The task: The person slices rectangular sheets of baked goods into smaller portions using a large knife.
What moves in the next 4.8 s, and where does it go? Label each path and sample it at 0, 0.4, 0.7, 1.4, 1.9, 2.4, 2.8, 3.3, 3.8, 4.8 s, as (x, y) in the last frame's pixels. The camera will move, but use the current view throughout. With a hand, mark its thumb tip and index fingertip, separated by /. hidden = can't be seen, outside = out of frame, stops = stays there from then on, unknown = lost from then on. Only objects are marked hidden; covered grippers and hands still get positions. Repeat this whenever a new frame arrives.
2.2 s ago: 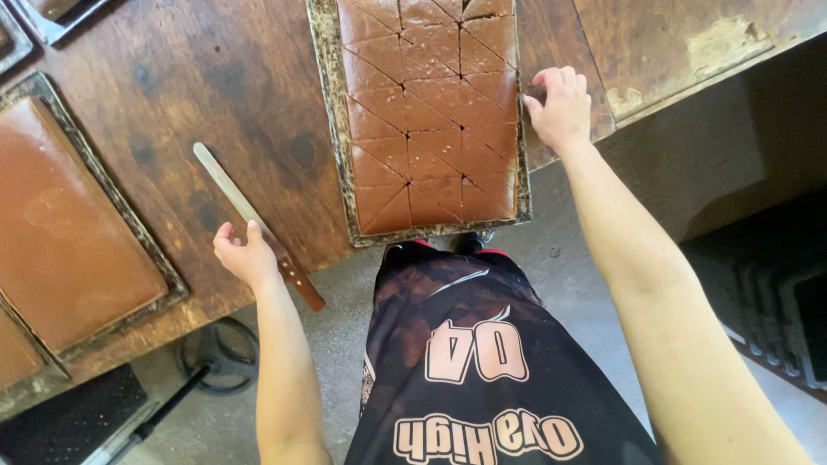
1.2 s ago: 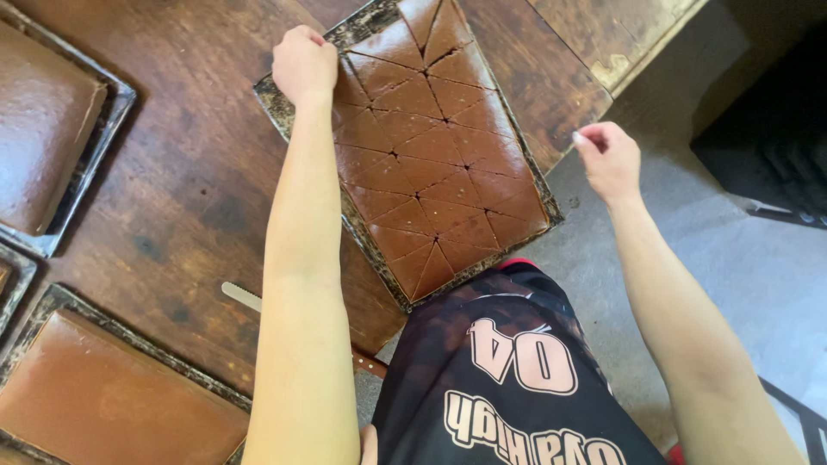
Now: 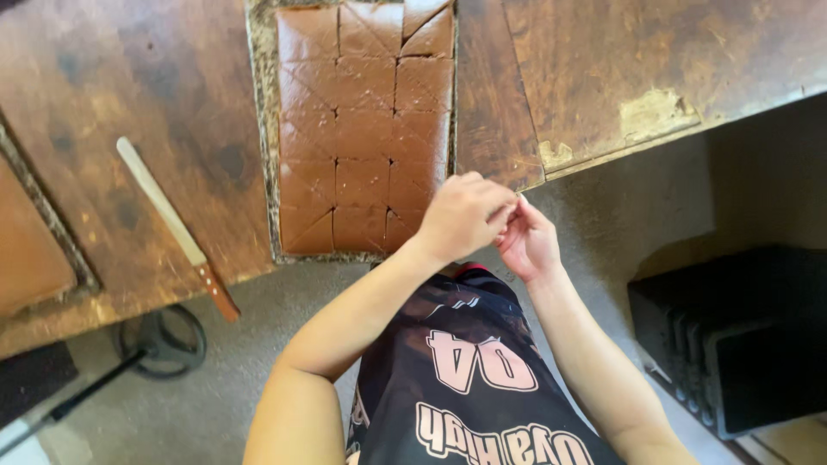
tray of triangle-cut brown cake: (362, 127) (362, 127) (362, 127) (362, 127) (384, 133) (459, 36) outside stops
long knife with wooden handle: (178, 230) (178, 230) (178, 230) (178, 230) (178, 230) (178, 230) (178, 230) (178, 230) (178, 230) (322, 117)
left hand: (507, 208)/(510, 202) (499, 222)/(496, 209) (374, 178)/(365, 160) (308, 199)/(297, 189) (316, 209)/(311, 207) (381, 134)/(372, 136) (360, 45)/(341, 33) (207, 244)/(194, 243) (169, 218)/(162, 209) (204, 38)/outside
right hand: (525, 197)/(509, 202) (515, 163)/(500, 180) (684, 56)/(637, 74) unknown

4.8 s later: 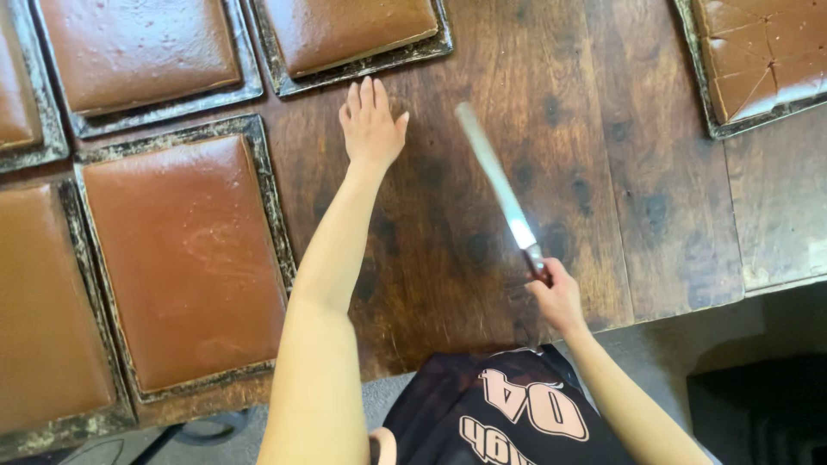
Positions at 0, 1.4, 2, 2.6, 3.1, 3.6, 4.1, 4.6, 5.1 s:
long knife with wooden handle: (507, 200) (590, 186) (508, 180) (526, 163) (398, 172) (401, 171) (402, 177) (403, 171) (450, 148)
tray of brown sheet cake: (351, 32) (421, 175) (396, 226) (435, 211) (443, 205) stops
left hand: (402, 121)/(375, 86) (491, 278)/(461, 253) (348, 255)/(341, 270) (395, 246)/(370, 252) (456, 318)/(390, 273) (456, 317)/(391, 273) (460, 319)/(393, 276) stops
right hand: (530, 286)/(534, 274) (577, 261)/(589, 252) (527, 250)/(540, 237) (549, 241)/(562, 229) (442, 206)/(425, 225) (444, 207)/(430, 223) (441, 210)/(430, 226) (447, 209)/(435, 226) (489, 183)/(475, 201)

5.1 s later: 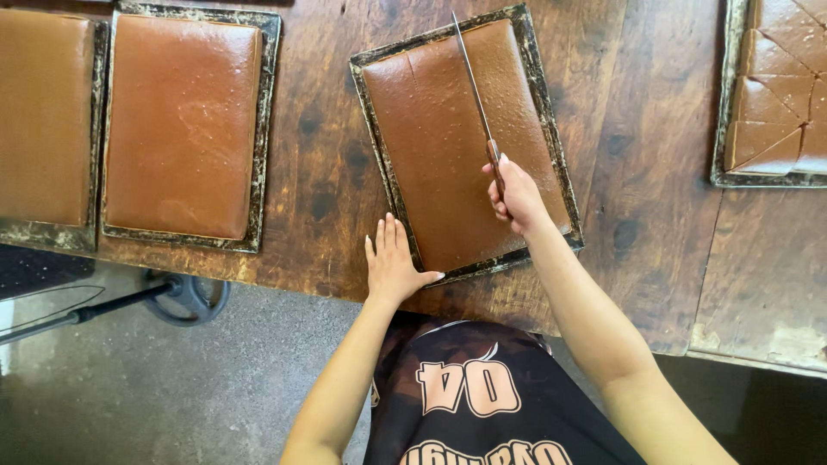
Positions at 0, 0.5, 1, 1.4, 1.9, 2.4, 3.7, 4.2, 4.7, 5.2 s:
long knife with wooden handle: (481, 114) (438, 121) (432, 129) (432, 134) (434, 131) (439, 148) (461, 227) (498, 354) (563, 361) (495, 133)
right hand: (505, 157)/(487, 172) (468, 170)/(450, 184) (458, 175)/(443, 190) (455, 178)/(443, 195) (460, 178)/(447, 196) (462, 192)/(450, 210) (486, 274)/(473, 288) (529, 413)/(511, 422) (594, 406)/(569, 422) (517, 173)/(498, 190)

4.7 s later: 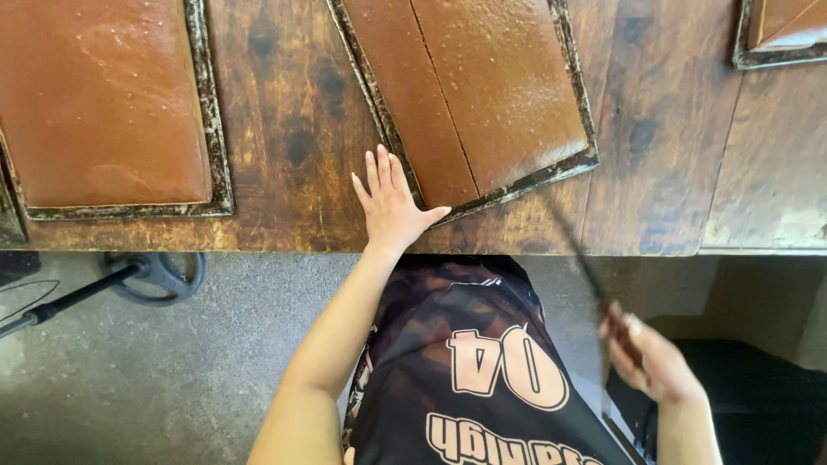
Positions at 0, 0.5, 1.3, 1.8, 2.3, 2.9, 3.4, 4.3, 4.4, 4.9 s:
long knife with wooden handle: (588, 274) (503, 12) (485, 8) (473, 3) (481, 25) (513, 130) (519, 141) (558, 248) (564, 281) (643, 214)
left hand: (445, 213)/(388, 156) (446, 210)/(383, 151) (441, 223)/(386, 152) (439, 223)/(385, 154) (440, 223)/(384, 154) (442, 224)/(387, 154) (509, 193)/(486, 116) (512, 188)/(495, 106) (511, 190)/(494, 108) (416, 198)/(402, 205)
right hand: (623, 315)/(596, 332) (534, 66)/(509, 91) (520, 66)/(500, 92) (510, 64)/(492, 92) (515, 80)/(500, 106) (545, 181)/(525, 197) (547, 189)/(529, 202) (586, 295)/(571, 305) (603, 329)/(581, 347) (654, 284)/(622, 290)

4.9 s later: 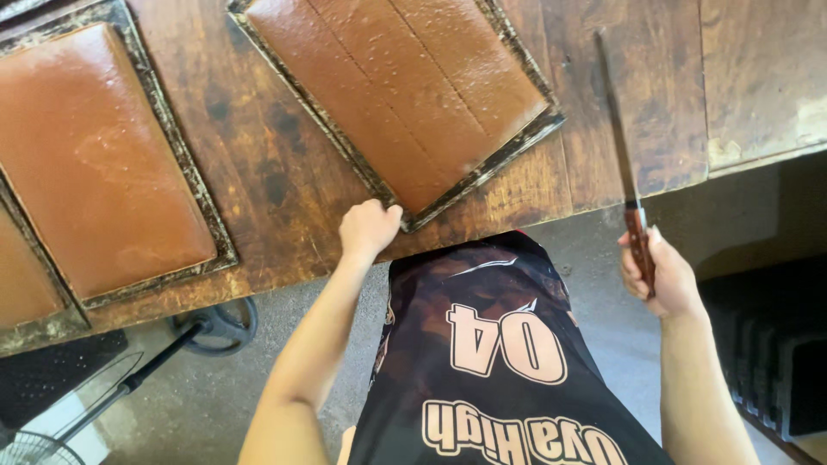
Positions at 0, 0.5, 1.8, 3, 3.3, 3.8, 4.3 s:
long knife with wooden handle: (624, 161) (601, 126) (382, 67) (389, 78) (394, 87) (400, 93) (433, 141)
tray of brown sheet cake: (398, 75) (435, 34) stops
left hand: (393, 206)/(385, 215) (322, 142)/(314, 151) (349, 194)/(340, 199) (414, 170)/(354, 136) stops
right hand: (653, 232)/(622, 246) (598, 235)/(601, 217) (429, 114)/(414, 136) (437, 128)/(430, 153) (440, 138)/(433, 163) (454, 158)/(445, 178) (476, 188)/(466, 206)

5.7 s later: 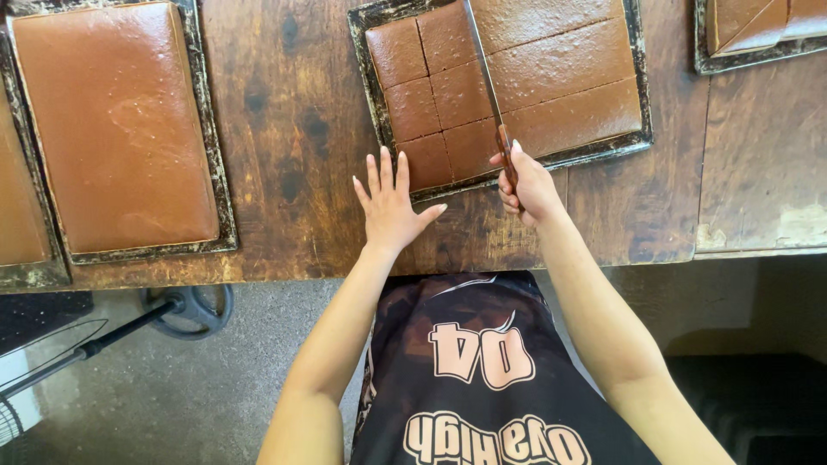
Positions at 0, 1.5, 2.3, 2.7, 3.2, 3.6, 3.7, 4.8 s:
long knife with wooden handle: (491, 90) (488, 100) (509, 199) (527, 261) (608, 244) (549, 90) stops
left hand: (443, 210)/(399, 152) (475, 184)/(431, 124) (478, 183)/(429, 126) (478, 184)/(432, 128) (484, 188)/(445, 120) (502, 187)/(483, 120) (502, 188)/(482, 121) (517, 178)/(498, 109)
right hand: (518, 144)/(496, 163) (515, 157)/(497, 180) (531, 240)/(512, 253) (553, 311)/(531, 326) (631, 303)/(597, 313) (570, 147)/(542, 161) (572, 146)/(544, 160) (561, 153)/(537, 169)

